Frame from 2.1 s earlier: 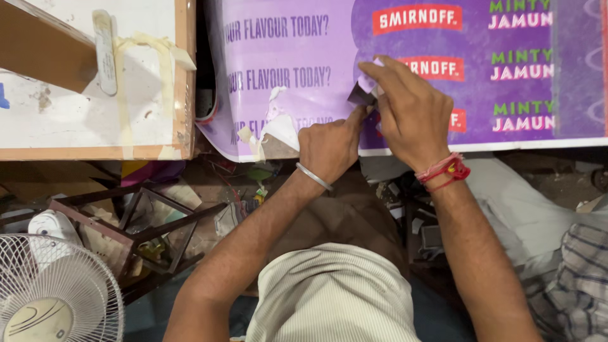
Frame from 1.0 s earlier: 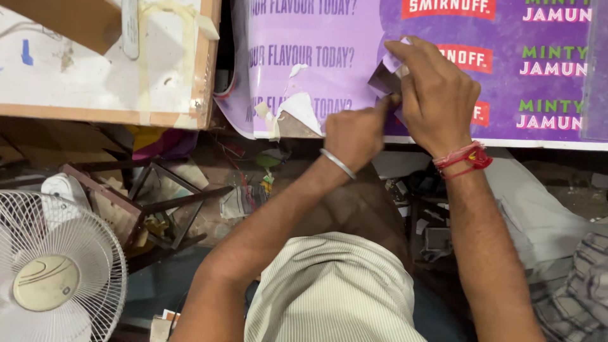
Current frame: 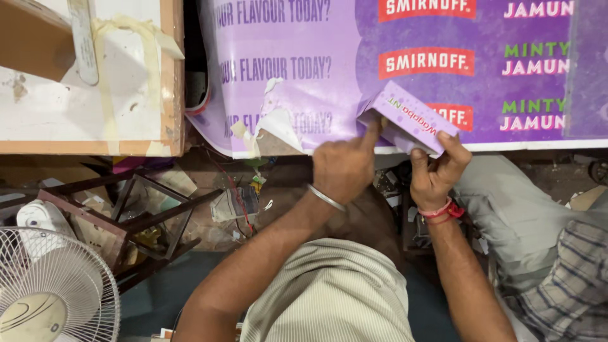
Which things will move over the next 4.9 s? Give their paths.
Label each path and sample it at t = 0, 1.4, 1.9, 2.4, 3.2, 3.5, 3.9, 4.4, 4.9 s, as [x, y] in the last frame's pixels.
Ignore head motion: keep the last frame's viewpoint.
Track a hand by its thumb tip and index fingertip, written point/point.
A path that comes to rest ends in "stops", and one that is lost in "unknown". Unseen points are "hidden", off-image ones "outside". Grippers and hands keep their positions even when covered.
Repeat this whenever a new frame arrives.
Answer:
small purple cardboard box tray: [407, 121] [397, 114] [393, 110] [402, 112] [401, 101] [400, 100] [410, 98] [399, 138] [379, 130]
flat tape-wrapped scraper tool: [383, 124] hidden hidden [358, 113] [366, 105] [401, 134] [314, 86] stops
left hand: [367, 147]/[373, 119] [341, 140]/[351, 114] [341, 147]/[351, 118] [352, 133]/[351, 107] [351, 135]/[354, 100] [384, 157]/[389, 126] [321, 96]/[317, 77] [317, 99]/[308, 77] [318, 98]/[310, 77]
right hand: [416, 150]/[442, 139] [401, 149]/[428, 129] [399, 145]/[427, 126] [399, 144]/[434, 130] [402, 135]/[432, 118] [401, 136]/[434, 117] [428, 126]/[464, 88] [419, 122]/[424, 94] [407, 110]/[405, 84]

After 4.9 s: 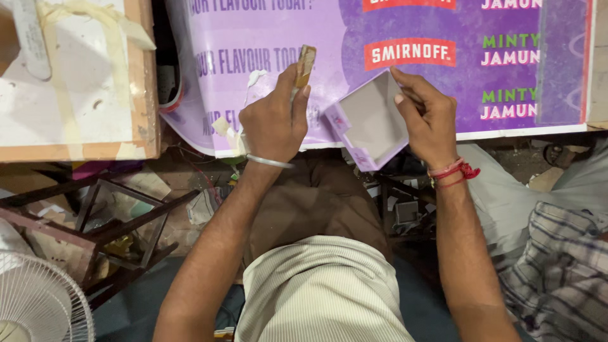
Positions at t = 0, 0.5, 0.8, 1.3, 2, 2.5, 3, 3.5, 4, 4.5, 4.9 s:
small purple cardboard box tray: [371, 121] [368, 119] [364, 124] [366, 123] [376, 210] [360, 25] [348, 123] [396, 31] hidden hidden hidden
flat tape-wrapped scraper tool: [302, 73] [300, 73] [302, 69] [301, 69] [296, 70] [295, 70] [295, 61] [318, 65] [340, 70] [340, 65] [334, 64]
left hand: [306, 87]/[296, 64] [306, 88]/[295, 64] [308, 87]/[298, 64] [306, 87]/[297, 64] [304, 87]/[293, 63] [303, 87]/[293, 64] [294, 81]/[284, 58] [305, 82]/[293, 61] [323, 87]/[310, 69] [324, 100]/[310, 80] [322, 101]/[308, 80]
right hand: [400, 98]/[397, 70] [387, 67]/[383, 67] [377, 74]/[386, 77] [370, 83]/[377, 77] [344, 186]/[334, 179] [397, 22]/outside [369, 109]/[361, 68] [510, 78]/outside [395, 122]/[399, 99] [400, 120]/[409, 143] [389, 134]/[398, 153]

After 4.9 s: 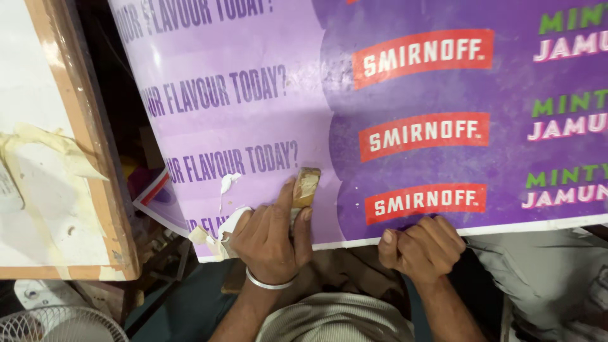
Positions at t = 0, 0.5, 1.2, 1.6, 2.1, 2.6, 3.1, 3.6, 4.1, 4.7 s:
flat tape-wrapped scraper tool: [303, 196] [308, 218] [309, 248] [310, 249] [292, 252] stops
left hand: [304, 204]/[286, 179] [310, 207]/[297, 184] [317, 209]/[301, 187] [317, 209]/[301, 188] [314, 203]/[262, 172] [314, 249]/[227, 272] [326, 227]/[231, 242] [340, 203]/[242, 168] [338, 191]/[257, 149] [315, 202]/[291, 177]
right hand: [394, 227]/[406, 244] [395, 219]/[409, 246] [400, 211]/[413, 238] [399, 213]/[411, 237] [400, 210]/[412, 236] [402, 210]/[412, 235] [400, 206]/[409, 230] [342, 215]/[399, 162] [345, 205]/[400, 145] [351, 175]/[400, 124]

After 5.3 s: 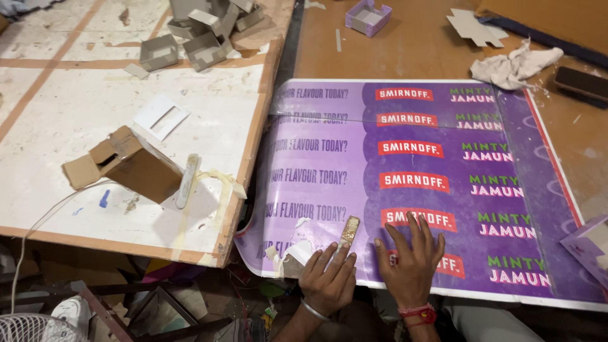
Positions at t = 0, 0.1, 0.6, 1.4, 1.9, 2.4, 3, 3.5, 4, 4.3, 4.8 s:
right hand: [377, 240]/[387, 227] [379, 242]/[388, 229] [383, 242]/[386, 240] [376, 241]/[382, 237] stops

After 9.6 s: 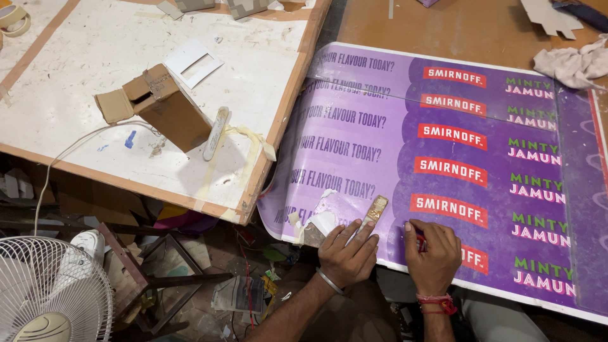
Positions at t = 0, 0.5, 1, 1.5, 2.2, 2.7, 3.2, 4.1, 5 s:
right hand: [407, 224]/[412, 223] [407, 224]/[411, 223] [407, 224]/[413, 223] [408, 224]/[413, 224] [408, 224]/[413, 223] [408, 225]/[413, 224] [408, 225]/[413, 224] [409, 224]/[414, 224] [434, 226]/[453, 212]

